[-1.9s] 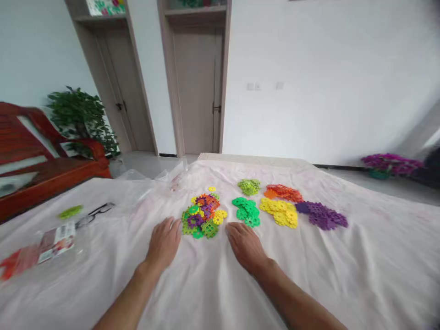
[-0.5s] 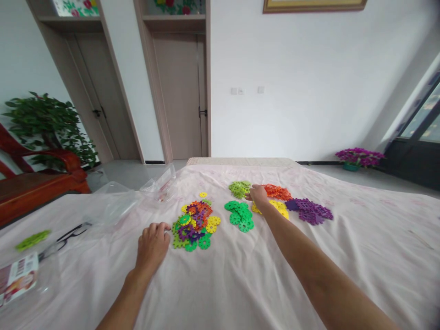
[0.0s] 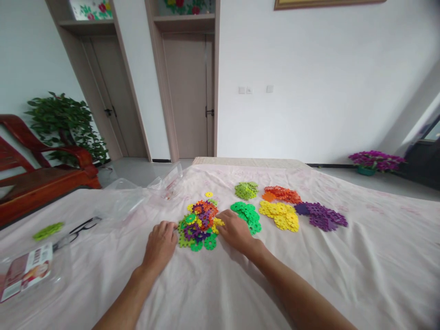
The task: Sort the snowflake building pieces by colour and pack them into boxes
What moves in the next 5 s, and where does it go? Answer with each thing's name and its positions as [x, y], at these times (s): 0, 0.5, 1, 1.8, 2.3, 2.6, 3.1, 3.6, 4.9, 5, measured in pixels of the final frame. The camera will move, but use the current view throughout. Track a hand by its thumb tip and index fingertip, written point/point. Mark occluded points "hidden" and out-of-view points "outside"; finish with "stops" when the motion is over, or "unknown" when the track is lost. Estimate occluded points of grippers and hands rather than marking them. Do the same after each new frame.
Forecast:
yellow snowflake piece: [219, 222] [219, 221] [266, 206] hidden hidden hidden hidden hidden hidden hidden
yellow snowflake piece: [216, 228] [216, 228] [216, 228] [216, 228] [215, 230] [226, 218] [286, 211] hidden hidden hidden
green snowflake piece: hidden [213, 237] [213, 237] [213, 237] [213, 237] [213, 237] [213, 237] [213, 237] [252, 214] hidden
right hand: [221, 226]/[216, 219] [226, 224]/[223, 223] [269, 204]/[265, 200] [240, 216]/[236, 213] [214, 236]/[217, 232] [229, 217]/[229, 221] [285, 207]/[283, 209] [227, 224]/[225, 222] [249, 210]/[248, 208] [240, 214]/[239, 214]

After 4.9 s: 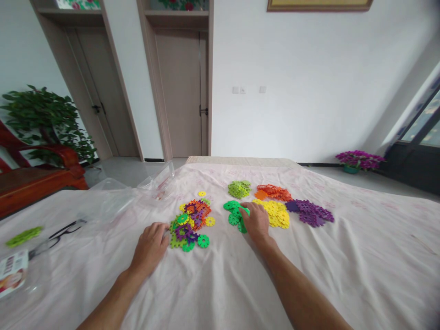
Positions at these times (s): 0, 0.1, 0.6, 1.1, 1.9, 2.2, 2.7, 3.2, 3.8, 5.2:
green snowflake piece: [203, 241] [203, 241] [202, 240] [238, 212] hidden hidden hidden hidden hidden hidden
dark purple snowflake piece: [192, 237] [192, 237] [192, 237] [192, 237] [194, 238] [195, 233] [232, 201] [297, 207] hidden hidden
orange snowflake piece: hidden hidden hidden hidden hidden hidden [199, 220] [199, 220] [199, 220] [269, 193]
right hand: [241, 208]/[241, 206] [233, 213]/[232, 213] [201, 246]/[202, 240] [234, 211]/[233, 207] [196, 245]/[200, 241] [203, 235]/[205, 238] [241, 206]/[238, 207] [297, 205]/[296, 205] [250, 205]/[246, 201] [268, 189]/[269, 191]

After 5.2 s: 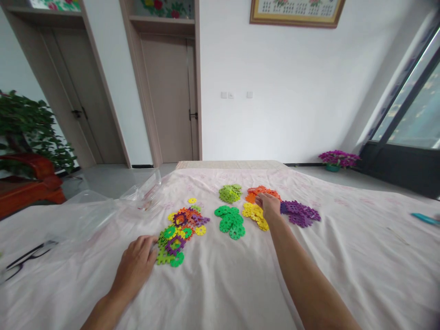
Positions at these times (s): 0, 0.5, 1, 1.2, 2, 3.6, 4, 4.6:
purple snowflake piece: [203, 220] [203, 220] [201, 223] [206, 217] [289, 208] hidden hidden hidden
purple toothed ring piece: [175, 245] [175, 245] [175, 245] [175, 245] [175, 245] [194, 239] [237, 224] [290, 206]
left hand: [153, 249]/[157, 243] [153, 249]/[158, 243] [154, 249]/[158, 242] [154, 249]/[158, 242] [154, 249]/[157, 243] [180, 242]/[183, 231] [174, 244]/[176, 228] [174, 245]/[178, 231]
right hand: [257, 193]/[259, 195] [216, 214]/[211, 211] [207, 225]/[206, 225] [210, 222]/[209, 219] [286, 200]/[289, 203] [198, 241]/[197, 235] unknown

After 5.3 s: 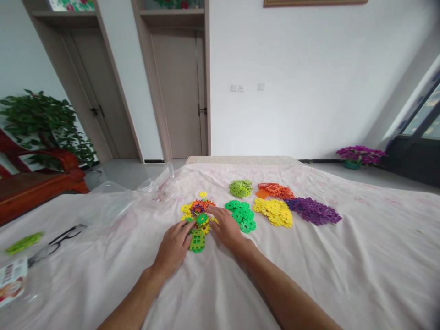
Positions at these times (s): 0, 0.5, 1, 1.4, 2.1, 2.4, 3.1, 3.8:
green snowflake piece: [202, 218] [199, 223] [212, 224] [211, 227] [244, 205] hidden hidden hidden
right hand: [211, 223]/[206, 211] [205, 228]/[202, 226] [209, 228]/[213, 226] [212, 229]/[209, 228] [242, 205]/[240, 200] [213, 223]/[211, 214] [216, 217]/[218, 216] unknown

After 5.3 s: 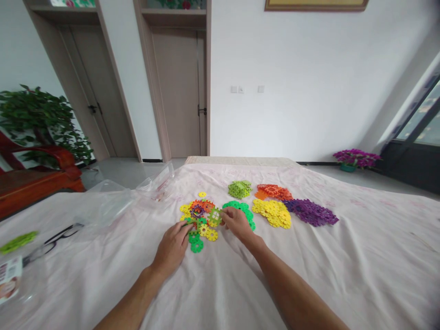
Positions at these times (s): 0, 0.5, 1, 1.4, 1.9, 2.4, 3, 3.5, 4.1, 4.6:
lime green square grid piece: [215, 217] [246, 197] [246, 197] [246, 197] [246, 197] [244, 192] hidden hidden hidden hidden
yellow snowflake piece: [212, 235] [212, 235] [211, 235] [216, 220] [266, 204] hidden hidden hidden hidden hidden
yellow snowflake piece: [213, 222] [213, 222] [213, 222] [213, 222] [213, 222] [213, 222] [213, 223] [223, 213] hidden hidden
right hand: [221, 213]/[221, 218] [227, 210]/[225, 205] [210, 241]/[212, 231] [220, 221]/[220, 221] [263, 202]/[264, 198] [246, 198]/[244, 199] [216, 218]/[216, 215] [225, 210]/[223, 210] [269, 191]/[269, 196] unknown

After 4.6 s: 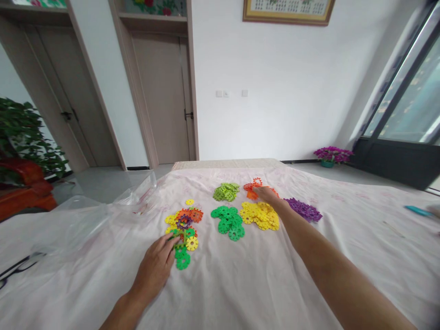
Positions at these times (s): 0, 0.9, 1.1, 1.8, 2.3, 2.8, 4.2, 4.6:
yellow snowflake piece: [192, 243] [192, 243] [192, 243] [192, 243] [192, 242] [209, 224] hidden hidden
green snowflake piece: [190, 234] [190, 234] [190, 234] [190, 234] [190, 234] [190, 234] [191, 238] [223, 212]

